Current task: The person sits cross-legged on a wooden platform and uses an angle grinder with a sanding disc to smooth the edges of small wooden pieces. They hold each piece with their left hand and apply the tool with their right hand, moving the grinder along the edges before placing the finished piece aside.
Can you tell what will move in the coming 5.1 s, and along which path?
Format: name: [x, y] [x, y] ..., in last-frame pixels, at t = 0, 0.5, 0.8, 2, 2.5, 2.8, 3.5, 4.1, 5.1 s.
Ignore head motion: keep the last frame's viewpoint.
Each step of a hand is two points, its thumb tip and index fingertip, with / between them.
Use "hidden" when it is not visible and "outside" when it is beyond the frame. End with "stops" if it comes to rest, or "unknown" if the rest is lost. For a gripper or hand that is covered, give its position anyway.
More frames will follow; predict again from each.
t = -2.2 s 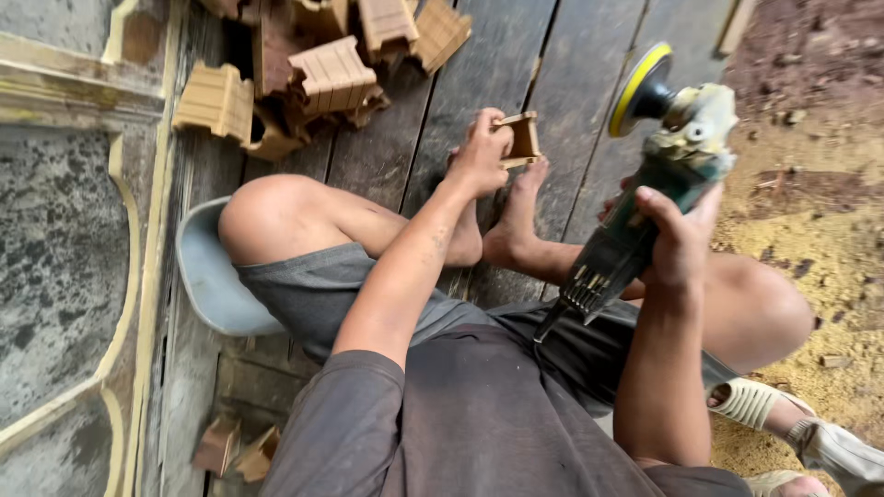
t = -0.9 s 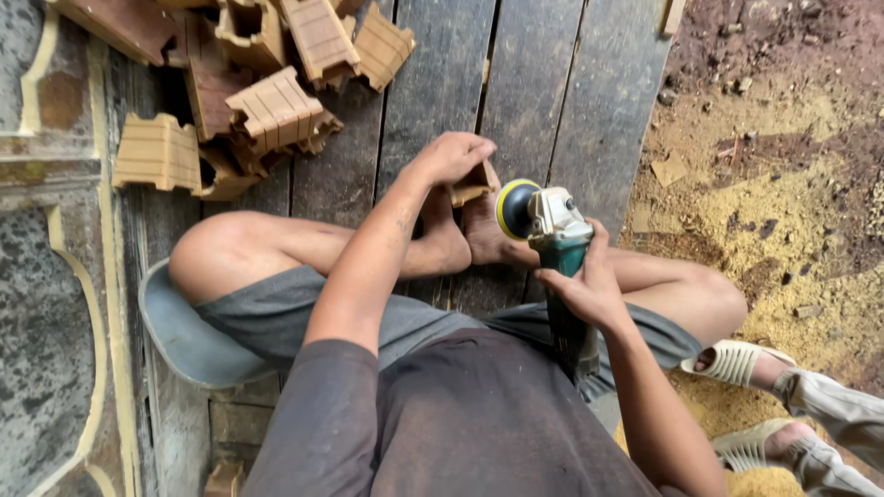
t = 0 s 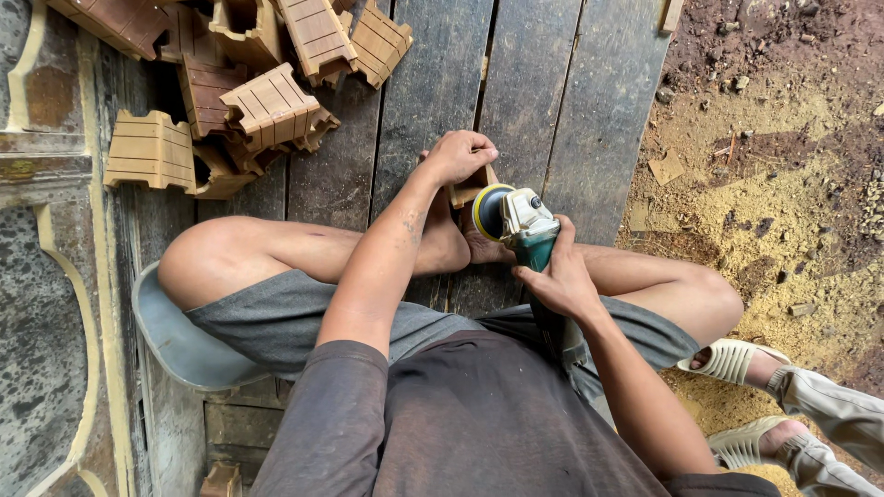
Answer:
green angle grinder with yellow sanding disc: [537, 247] [547, 239] [546, 242] [551, 238] [568, 267] [557, 261] [522, 230] [532, 225] [535, 225]
small hollow wooden box piece: [471, 186] [474, 186] [475, 182] [474, 182] [475, 178] [478, 158] stops
left hand: [495, 151]/[499, 154] [499, 150]/[502, 153] [498, 148]/[500, 152] [496, 149]/[498, 151] [494, 144]/[498, 145] [501, 122]/[506, 124] [500, 120]/[499, 129] stops
right hand: [516, 265]/[552, 216] [528, 260]/[568, 217] [524, 260]/[565, 217] [530, 257]/[572, 214] [542, 287]/[589, 242] [529, 281]/[575, 236] [500, 257]/[537, 209] [512, 249]/[551, 207] [513, 250]/[553, 210]

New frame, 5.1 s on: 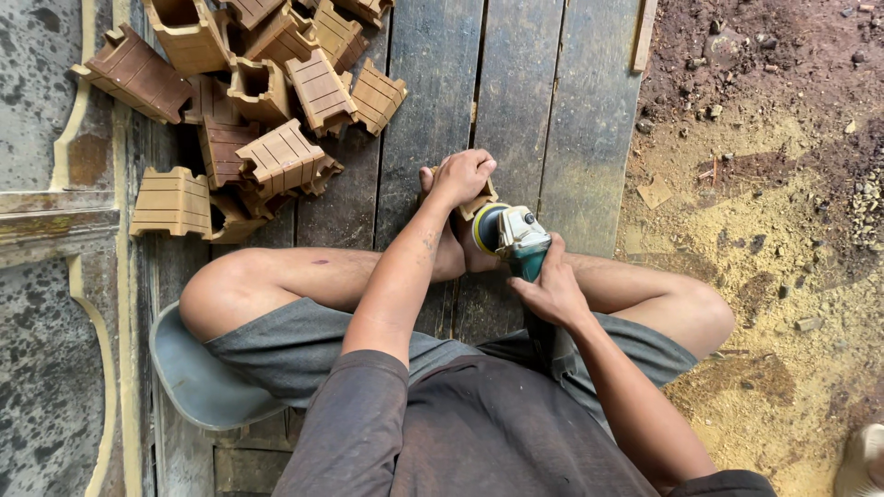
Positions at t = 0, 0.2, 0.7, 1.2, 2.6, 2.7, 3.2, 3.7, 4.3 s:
green angle grinder with yellow sanding disc: [529, 255] [513, 259] [515, 260] [562, 269] [542, 260] [539, 258] [534, 256] [545, 254] [539, 260]
small hollow wooden box piece: [475, 196] [476, 194] [477, 194] [481, 168] [472, 201] stops
left hand: [492, 164]/[492, 171] [491, 163]/[491, 169] [490, 164]/[491, 171] [469, 165]/[486, 125] [496, 175]/[494, 177] [495, 174]/[494, 178] [496, 177]/[494, 179] [499, 178]/[496, 179] [502, 182]/[501, 183]
right hand: [510, 281]/[545, 241] [496, 284]/[528, 241] [499, 285]/[530, 242] [536, 292]/[584, 252] [522, 283]/[558, 238] [522, 285]/[558, 242] [519, 279]/[553, 239] [529, 275]/[565, 237] [522, 284]/[556, 242]

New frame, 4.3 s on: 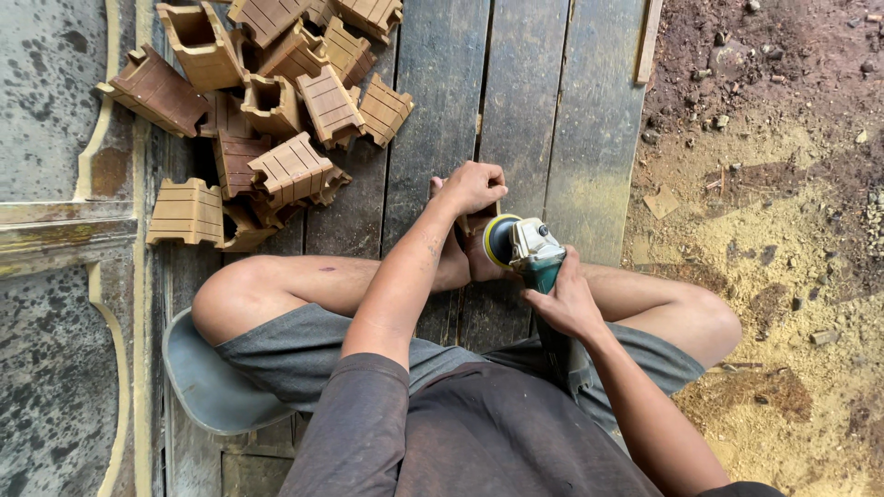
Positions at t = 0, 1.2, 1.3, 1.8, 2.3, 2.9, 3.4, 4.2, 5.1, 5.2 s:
green angle grinder with yellow sanding disc: [541, 268] [532, 276] [528, 276] [526, 276] [541, 276] [523, 278] [537, 273] [539, 276] [560, 278] [562, 275]
left hand: [504, 191]/[503, 192] [503, 179]/[502, 183] [503, 180]/[502, 184] [506, 181]/[505, 184] [505, 180]/[502, 183] [508, 179]/[506, 182] [505, 179]/[503, 181] [504, 179]/[501, 182] [466, 193]/[483, 167] [468, 190]/[490, 170]
right hand: [524, 292]/[559, 250] [511, 303]/[545, 258] [508, 305]/[542, 259] [507, 302]/[540, 260] [519, 301]/[557, 263] [505, 304]/[538, 262] [519, 299]/[555, 260] [519, 299]/[555, 259] [538, 296]/[585, 256] [538, 297]/[585, 258]

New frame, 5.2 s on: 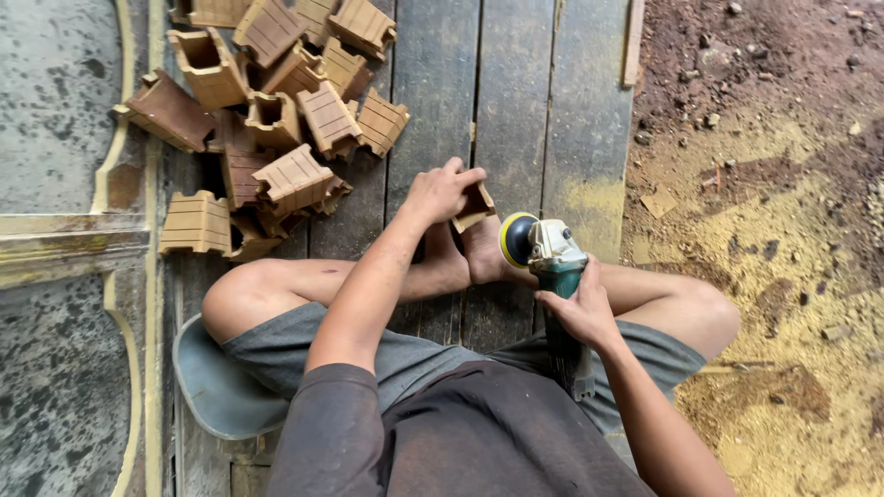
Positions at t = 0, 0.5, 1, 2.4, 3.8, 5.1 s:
green angle grinder with yellow sanding disc: [558, 273] [551, 270] [544, 263] [546, 261] [526, 274] [537, 270]
left hand: [464, 195]/[485, 175] [497, 176]/[494, 187] [498, 180]/[491, 191] [502, 186]/[494, 192] [501, 173]/[495, 180] [499, 173]/[494, 182]
right hand: [535, 295]/[580, 256] [529, 288]/[571, 246] [524, 284]/[564, 241] [529, 282]/[568, 245] [507, 298]/[543, 253] [517, 290]/[556, 253]

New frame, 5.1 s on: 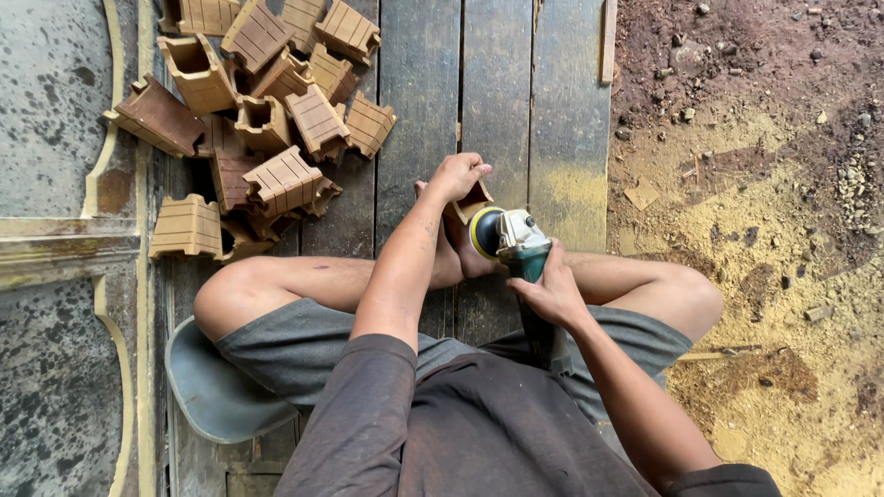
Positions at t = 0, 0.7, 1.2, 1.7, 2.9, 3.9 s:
green angle grinder with yellow sanding disc: [528, 258] [513, 256] [519, 261] [543, 259] [546, 261] [526, 256]
left hand: [487, 167]/[482, 177] [492, 171]/[484, 179] [490, 168]/[482, 177] [458, 186]/[464, 163] [481, 192]/[481, 194] [487, 182]/[487, 186]
right hand: [509, 278]/[545, 242] [497, 279]/[529, 241] [502, 284]/[534, 244] [523, 279]/[562, 239] [525, 279]/[565, 241] [509, 278]/[542, 240]

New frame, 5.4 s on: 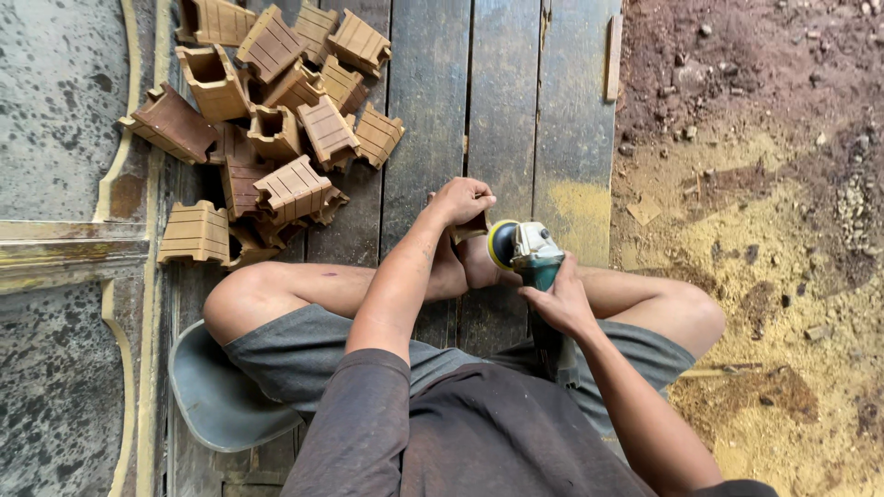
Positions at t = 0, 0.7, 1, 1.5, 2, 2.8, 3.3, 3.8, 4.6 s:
green angle grinder with yellow sanding disc: [540, 268] [538, 272] [533, 278] [528, 277] [512, 276] [507, 276] [527, 274] [531, 275] [565, 275]
left hand: [494, 199]/[492, 204] [493, 197]/[493, 202] [491, 191]/[490, 195] [488, 194]/[487, 196] [487, 191]/[489, 193] [489, 192]/[490, 194] [491, 193]/[492, 195] [495, 187]/[490, 195] [462, 238]/[479, 199]
right hand: [522, 290]/[556, 258] [520, 294]/[555, 258] [511, 299]/[549, 258] [509, 298]/[544, 256] [496, 302]/[527, 258] [492, 300]/[524, 259] [511, 296]/[546, 258] [513, 298]/[547, 261] [540, 291]/[586, 254]

